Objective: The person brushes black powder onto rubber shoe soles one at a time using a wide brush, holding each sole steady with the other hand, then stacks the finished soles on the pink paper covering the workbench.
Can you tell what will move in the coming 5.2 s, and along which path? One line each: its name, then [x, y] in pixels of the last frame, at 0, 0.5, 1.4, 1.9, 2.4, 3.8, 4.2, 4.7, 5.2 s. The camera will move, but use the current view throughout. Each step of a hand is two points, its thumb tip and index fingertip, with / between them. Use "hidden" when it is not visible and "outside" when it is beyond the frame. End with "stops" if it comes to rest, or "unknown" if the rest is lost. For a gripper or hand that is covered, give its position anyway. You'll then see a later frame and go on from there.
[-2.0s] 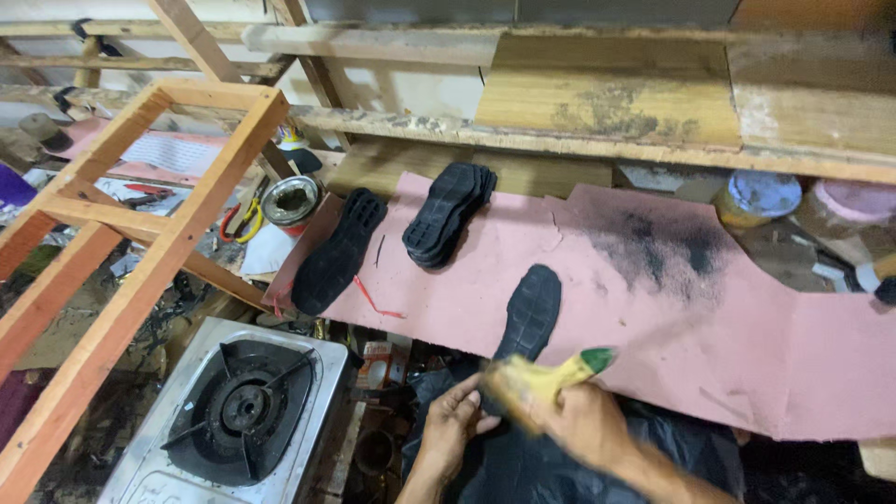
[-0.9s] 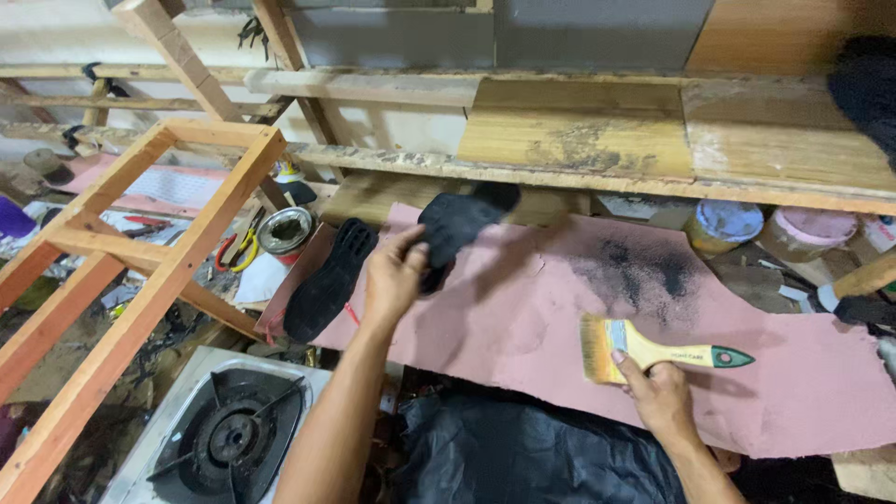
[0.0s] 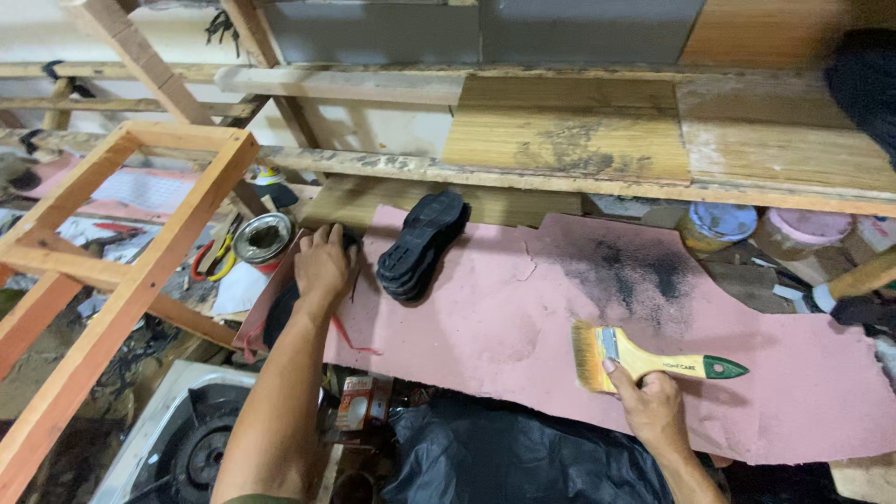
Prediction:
wide yellow brush with green tip: [640, 361] [638, 368] [522, 401] [574, 358] [550, 452] [534, 474] [592, 288] [641, 390] [651, 385]
black rubber shoe sole: [287, 305] [336, 307] [528, 388] [529, 389] [550, 387] [535, 390] [536, 394] [534, 389] [528, 377]
left hand: [359, 248]/[342, 224] [347, 279]/[334, 225] [485, 454]/[481, 428] [496, 431]/[492, 405] [490, 439]/[503, 417] [451, 430]/[497, 418] [503, 439]/[499, 415] [509, 477]/[503, 437] [493, 448]/[486, 413]
right hand: [609, 365]/[615, 377] [608, 372]/[621, 391] [526, 426]/[557, 424] [549, 384]/[570, 393] [534, 468]/[548, 462] [518, 501]/[524, 478] [578, 315]/[593, 330] [614, 407]/[629, 414] [622, 405]/[632, 418]

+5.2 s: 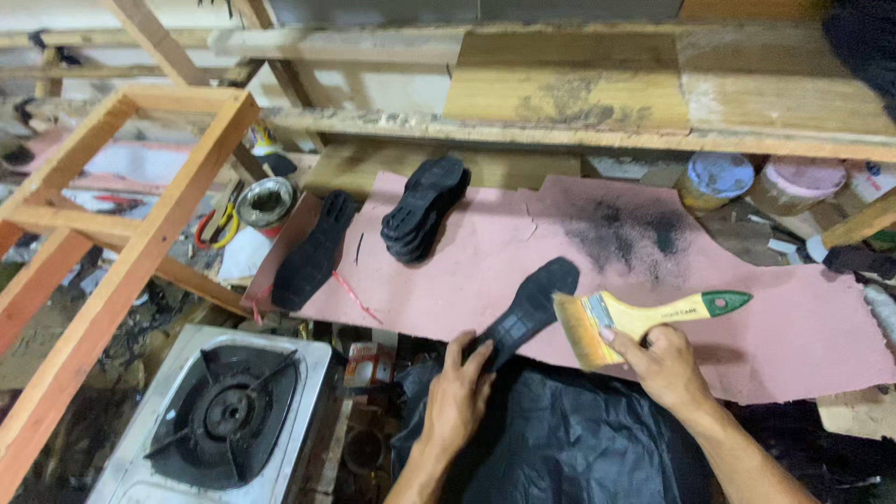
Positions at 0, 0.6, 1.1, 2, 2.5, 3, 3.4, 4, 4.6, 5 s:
wide yellow brush with green tip: [637, 319] [523, 322] [495, 408] [600, 251] [513, 293] [624, 262] stops
black rubber shoe sole: [522, 315] [511, 306] [507, 319] [516, 302] [496, 346] [475, 274] [433, 192] [420, 178] [422, 196] [422, 196]
black rubber shoe sole: [314, 253] [314, 253] [314, 253] [314, 253] [314, 253] [314, 253] [314, 253] [314, 253] [297, 261] [333, 252]
left hand: [489, 377]/[483, 346] [474, 364]/[473, 352] [442, 358]/[476, 357] [477, 360]/[466, 336] [461, 378]/[466, 360] [432, 290]/[448, 278] [386, 204]/[392, 195] [388, 187]/[390, 174] [359, 219]/[337, 194] [339, 212]/[318, 181]
right hand: [610, 337]/[618, 351] [522, 331]/[536, 326] [497, 425]/[502, 409] [581, 263]/[589, 274] [514, 311]/[523, 313] [596, 269]/[605, 281] [599, 269]/[609, 272] [596, 266]/[604, 269] stops

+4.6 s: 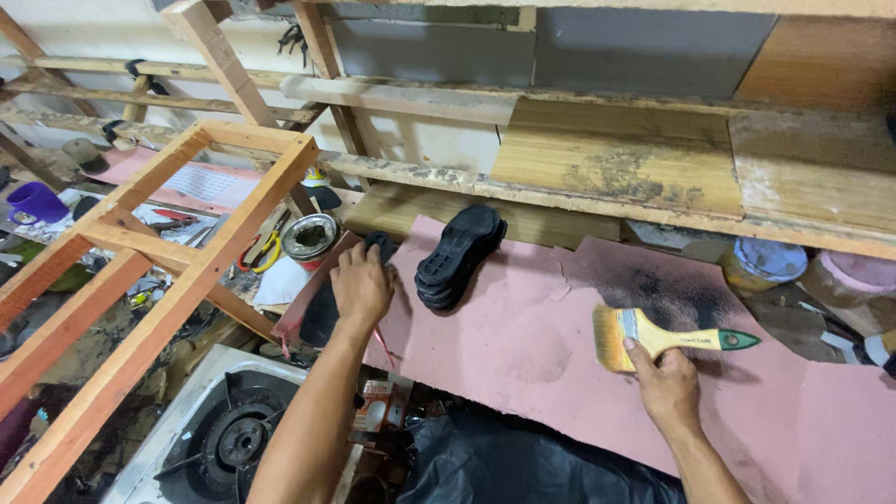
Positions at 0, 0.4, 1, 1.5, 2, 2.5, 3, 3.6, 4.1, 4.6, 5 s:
wide yellow brush with green tip: [658, 339] [658, 338] [670, 341] [544, 375] [551, 438] [566, 445] [528, 501] [539, 460] [547, 359] [648, 406] [641, 404]
black rubber shoe sole: [328, 302] [363, 297] [517, 354] [521, 410] [526, 383] [535, 390] [533, 403] [529, 393] [518, 401] [538, 399] [539, 402]
left hand: [393, 270]/[375, 243] [374, 262]/[358, 229] [457, 366]/[466, 364] [492, 443]/[493, 422] [488, 447]/[494, 426] [484, 438]/[508, 428] [464, 434]/[495, 437] [458, 437]/[494, 435] [484, 451]/[479, 422] [493, 474]/[492, 443] [483, 434]/[493, 416]
right hand: [629, 343]/[638, 345] [627, 342]/[635, 349] [644, 343]/[648, 354] [546, 402]/[561, 409] [548, 447]/[562, 446] [545, 477]/[557, 471] [530, 503]/[534, 484] [518, 489]/[538, 480] [568, 364]/[575, 367] [627, 423]/[636, 431] [614, 421]/[631, 442]

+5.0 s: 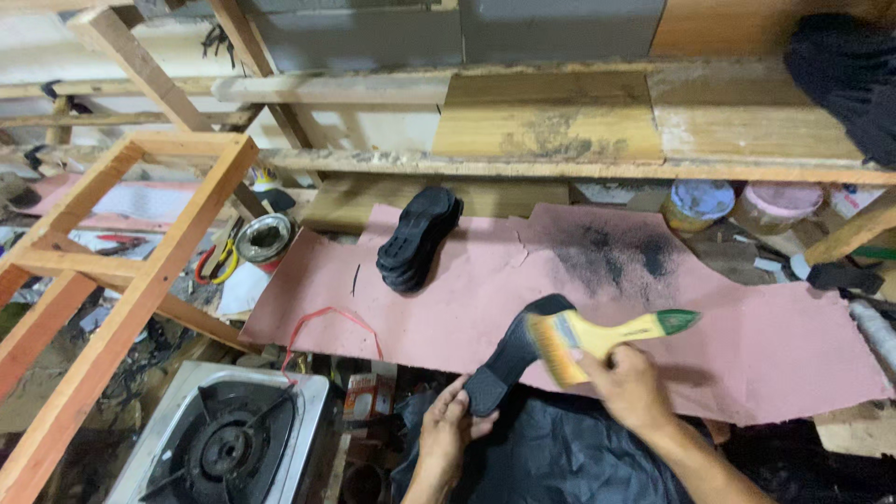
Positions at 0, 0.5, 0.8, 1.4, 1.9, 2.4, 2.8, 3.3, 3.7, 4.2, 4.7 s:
wide yellow brush with green tip: [599, 339] [506, 348] [541, 311] [583, 281] [636, 263] [558, 264] [623, 277] [614, 279] [609, 278] stops
black rubber shoe sole: [512, 356] [527, 339] [507, 363] [521, 352] [500, 292] [517, 329] [497, 285] [422, 213] [417, 216] hidden hidden
stack of black rubber soles: [417, 239] [417, 239] [417, 239] [417, 239] [417, 239] [417, 239] [417, 239] [417, 239] [417, 239] [435, 231] [471, 272]
left hand: [463, 392]/[471, 376] [472, 388]/[479, 372] [478, 399]/[481, 382] [478, 404]/[479, 387] [472, 379]/[477, 353] [482, 404]/[497, 379] [457, 329]/[457, 304] [400, 250]/[405, 229] [385, 198]/[374, 191] [452, 221]/[446, 239] [472, 302]/[453, 238]
right hand: [577, 358]/[595, 374] [505, 368]/[519, 369] [542, 328]/[547, 333] [570, 294]/[583, 302] [614, 272]/[629, 300] [559, 284]/[564, 294] [595, 282]/[597, 293] [587, 285]/[591, 295] [583, 282]/[591, 295] [584, 282]/[591, 298] [582, 285]/[595, 302]

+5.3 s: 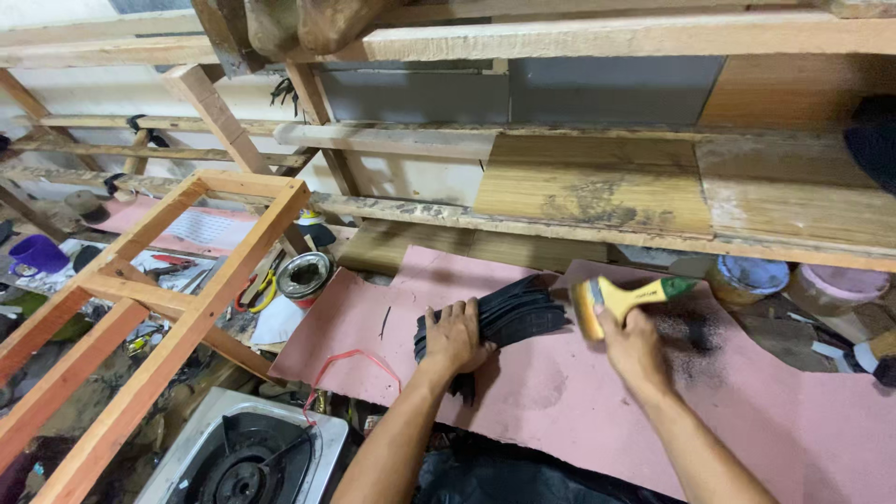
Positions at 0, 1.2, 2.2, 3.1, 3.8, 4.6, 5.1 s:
wide yellow brush with green tip: [620, 301] [571, 267] [601, 311] [600, 312] [601, 310] stops
stack of black rubber soles: [493, 322] [485, 323] [386, 329] [350, 146] [336, 152] [349, 140] [360, 140]
left hand: [493, 344]/[467, 296] [486, 366]/[454, 300] [395, 336]/[385, 302] [353, 111]/[351, 133] [330, 115]/[338, 124] [323, 194]/[320, 120] [334, 202]/[332, 110]
right hand: [603, 315]/[608, 335] [561, 277]/[569, 273] [586, 314]/[593, 343] [584, 314]/[593, 340] [584, 312]/[587, 315] [579, 306]/[580, 324] [578, 309]/[587, 334]

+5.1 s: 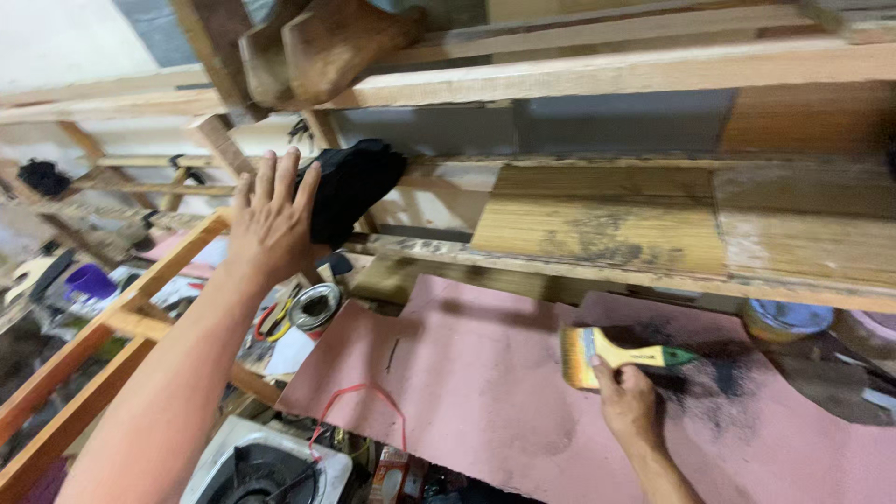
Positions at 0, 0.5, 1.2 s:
left hand: [324, 252]/[318, 162] [337, 233]/[349, 209] outside/[451, 483]
right hand: [596, 360]/[608, 387] [594, 355]/[607, 381] [594, 350]/[608, 368]

